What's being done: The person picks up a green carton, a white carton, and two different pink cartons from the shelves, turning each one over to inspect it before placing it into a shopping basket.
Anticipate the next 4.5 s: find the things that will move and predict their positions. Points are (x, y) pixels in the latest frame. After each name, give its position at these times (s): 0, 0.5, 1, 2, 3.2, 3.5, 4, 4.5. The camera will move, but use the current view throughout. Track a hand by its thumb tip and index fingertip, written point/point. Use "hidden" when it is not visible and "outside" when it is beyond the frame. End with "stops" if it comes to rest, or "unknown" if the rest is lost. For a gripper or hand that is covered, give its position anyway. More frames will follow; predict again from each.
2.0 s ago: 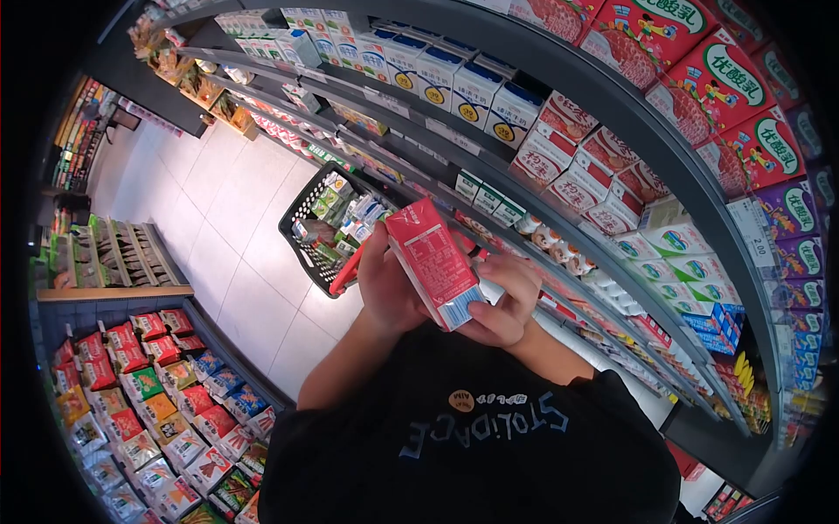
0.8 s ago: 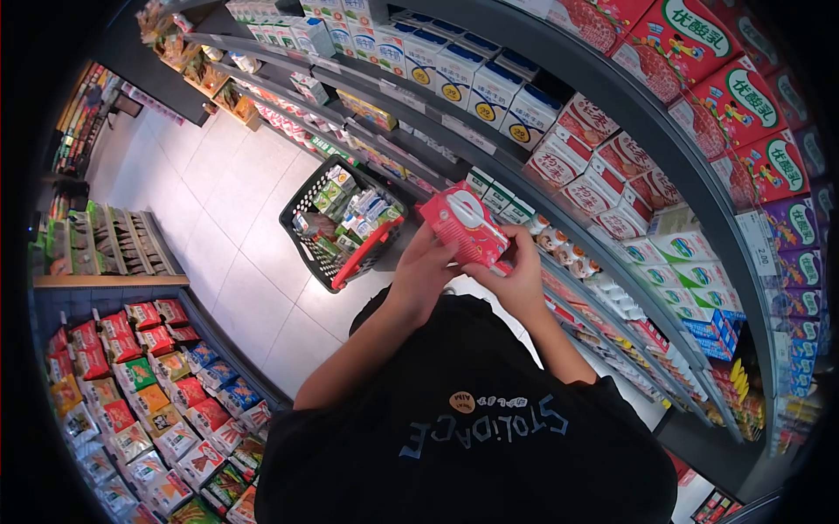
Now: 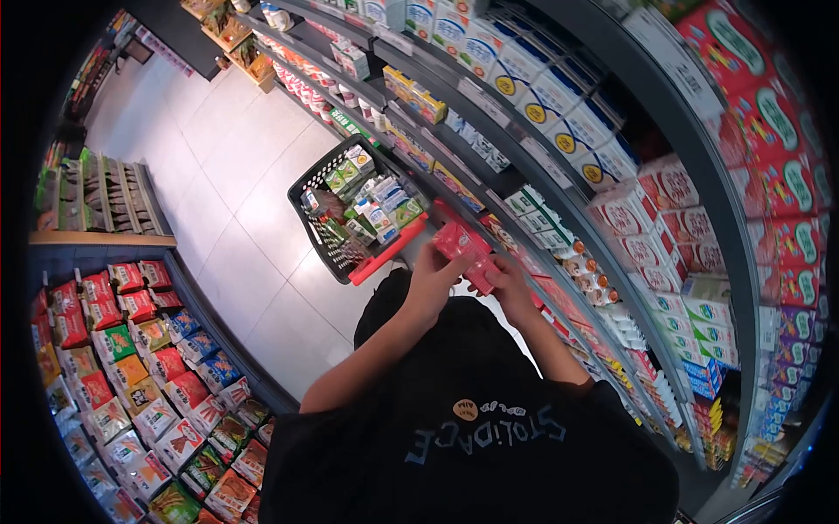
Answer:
pink drink carton: (465, 257) (336, 188) (332, 201) (338, 158) (346, 166) stops
black shopping basket with red handle: (358, 212) (358, 212) (352, 200) (348, 191) (354, 201) (360, 201) (363, 204) (432, 249)
left hand: (466, 254)/(453, 240) (361, 204)/(354, 204) (345, 205)/(339, 219) (348, 177)/(335, 178) (405, 236)/(404, 245) (402, 232)/(394, 241) (402, 233)/(391, 242) (640, 182)/(630, 174)
right hand: (484, 271)/(474, 265) (382, 220)/(393, 212) (377, 231)/(389, 232) (386, 236)/(393, 234) (409, 248)/(412, 232) (439, 250)/(441, 242) (571, 215)/(570, 216) (592, 215)/(584, 229)

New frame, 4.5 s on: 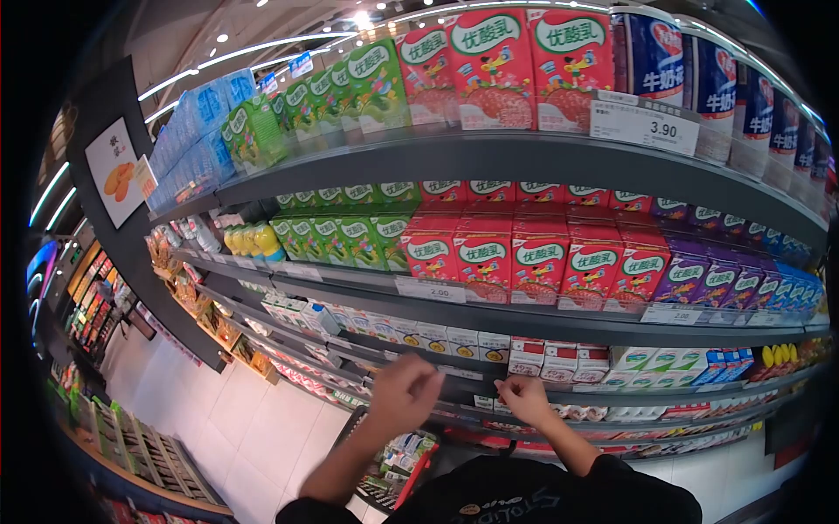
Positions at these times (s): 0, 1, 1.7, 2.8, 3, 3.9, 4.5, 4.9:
pink drink carton: (493, 69) (485, 67) (342, 200) (425, 443) (424, 447) (411, 438) stops
left hand: (439, 375)/(429, 377) (488, 31)/(457, 14) (286, 220)/(257, 171) (385, 443)/(389, 398) (380, 442)/(388, 403) (382, 422)/(390, 402) (358, 416)/(390, 410) (358, 420)/(385, 411)
right hand: (498, 384)/(503, 395) (499, 409)/(513, 411) (495, 404)/(506, 412) (455, 491)/(433, 421) (456, 494)/(433, 424) (442, 468)/(419, 437) (459, 416)/(421, 433) (449, 421)/(418, 445)

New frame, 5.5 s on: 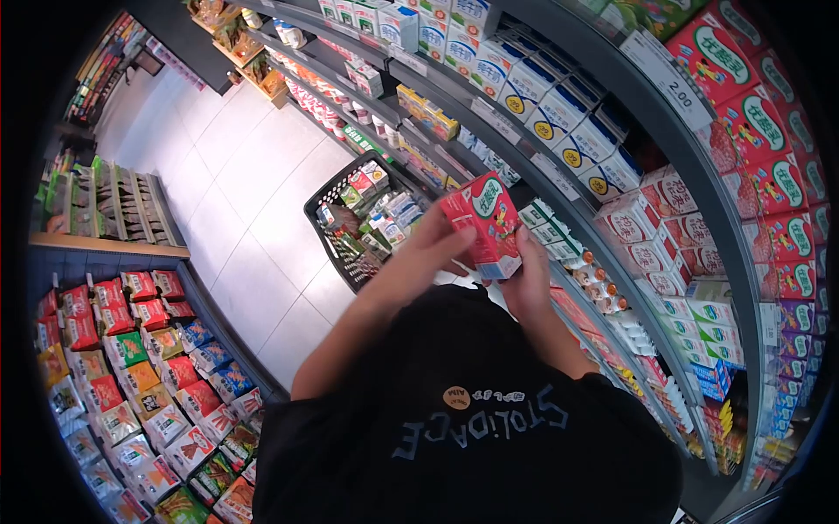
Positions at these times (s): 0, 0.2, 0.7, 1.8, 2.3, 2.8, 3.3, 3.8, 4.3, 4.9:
pink drink carton: (482, 227) (459, 223) (387, 223) (346, 197) stops
black shopping basket with red handle: (370, 219) (370, 219) (370, 219) (360, 197) (363, 198) (357, 192) (369, 208) (381, 222) (390, 228) (388, 227)
left hand: (469, 227)/(473, 204) (459, 239)/(464, 237) (396, 220)/(397, 221) (355, 193)/(343, 206) (352, 194)/(341, 202) (390, 250)/(389, 256) (406, 258)/(403, 276) (400, 259)/(394, 276) (396, 262)/(390, 270) (395, 259)/(389, 265)
right hand: (527, 226)/(496, 218) (477, 226)/(473, 209) (400, 246)/(399, 215) (404, 250)/(411, 248) (403, 249)/(411, 246) (401, 245)/(410, 244) (407, 246)/(416, 248) (433, 277)/(427, 251) (452, 289)/(448, 262) (707, 319)/(735, 297)

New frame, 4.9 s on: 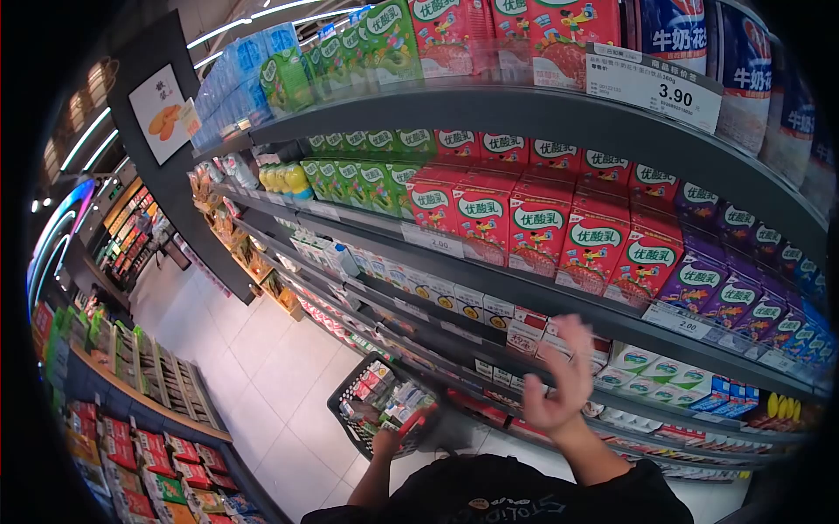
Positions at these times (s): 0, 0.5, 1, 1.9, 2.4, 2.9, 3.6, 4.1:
green drink carton: (286, 83) (286, 83) (286, 83) (230, 96) (424, 392) (454, 429) (449, 420) (460, 423)
left hand: (393, 430)/(391, 435) (395, 411)/(389, 414) (257, 109)/(239, 105) (226, 88)/(200, 102) (417, 385)/(407, 344) (413, 409)/(438, 392) (435, 434)/(446, 409) (468, 459)/(425, 409)
right hand: (531, 375)/(541, 343) (541, 354)/(553, 323) (546, 344)/(559, 317) (545, 345)/(559, 315) (455, 447)/(469, 372) (450, 469)/(450, 386) (450, 457)/(446, 400) (469, 420)/(456, 409)

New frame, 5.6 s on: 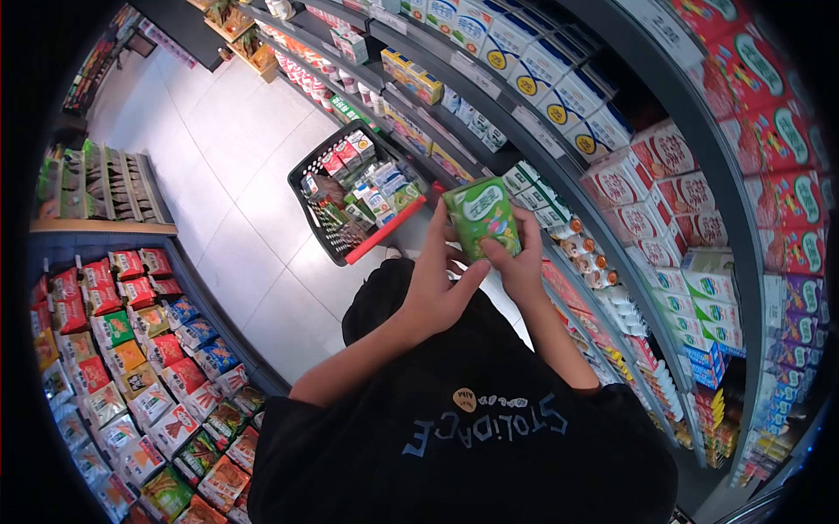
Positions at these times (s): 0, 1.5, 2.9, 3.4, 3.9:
green drink carton: (482, 220) (384, 218) stops
black shopping basket with red handle: (358, 193) (345, 154) (352, 160) (357, 180) (366, 193)
left hand: (486, 266)/(444, 203) (384, 202)/(368, 208) (390, 233)/(389, 234) (381, 238)/(382, 237) (376, 250)/(377, 253)
right hand: (484, 240)/(498, 206) (385, 214)/(392, 210) (384, 209)/(392, 210) (387, 225)/(399, 222) (405, 252)/(401, 229)

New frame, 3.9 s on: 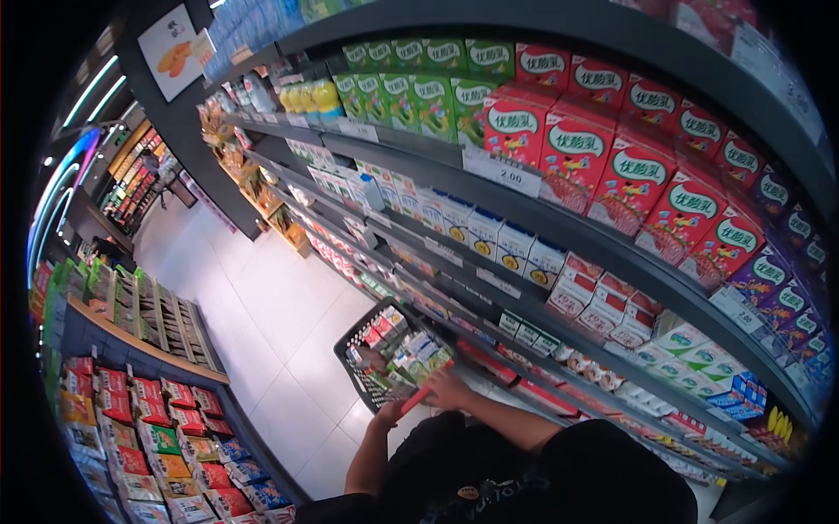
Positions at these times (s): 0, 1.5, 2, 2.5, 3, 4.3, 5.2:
pink drink carton: hidden outside outside outside outside (496, 307) (514, 400)
black shopping basket with red handle: (395, 356) (405, 378) (408, 381) (424, 386) (439, 396) (452, 410) (449, 402)
left hand: (407, 402)/(409, 404) (429, 422)/(422, 427) (433, 425)/(427, 421) (452, 430)/(450, 421) (665, 276)/(657, 282) (509, 327)/(480, 205) (494, 389)/(534, 374)
right hand: (428, 400)/(423, 382) (443, 416)/(448, 409) (448, 426)/(448, 411) (464, 426)/(459, 419) (471, 436)/(468, 432) (497, 404)/(485, 390) (521, 453)/(517, 351)

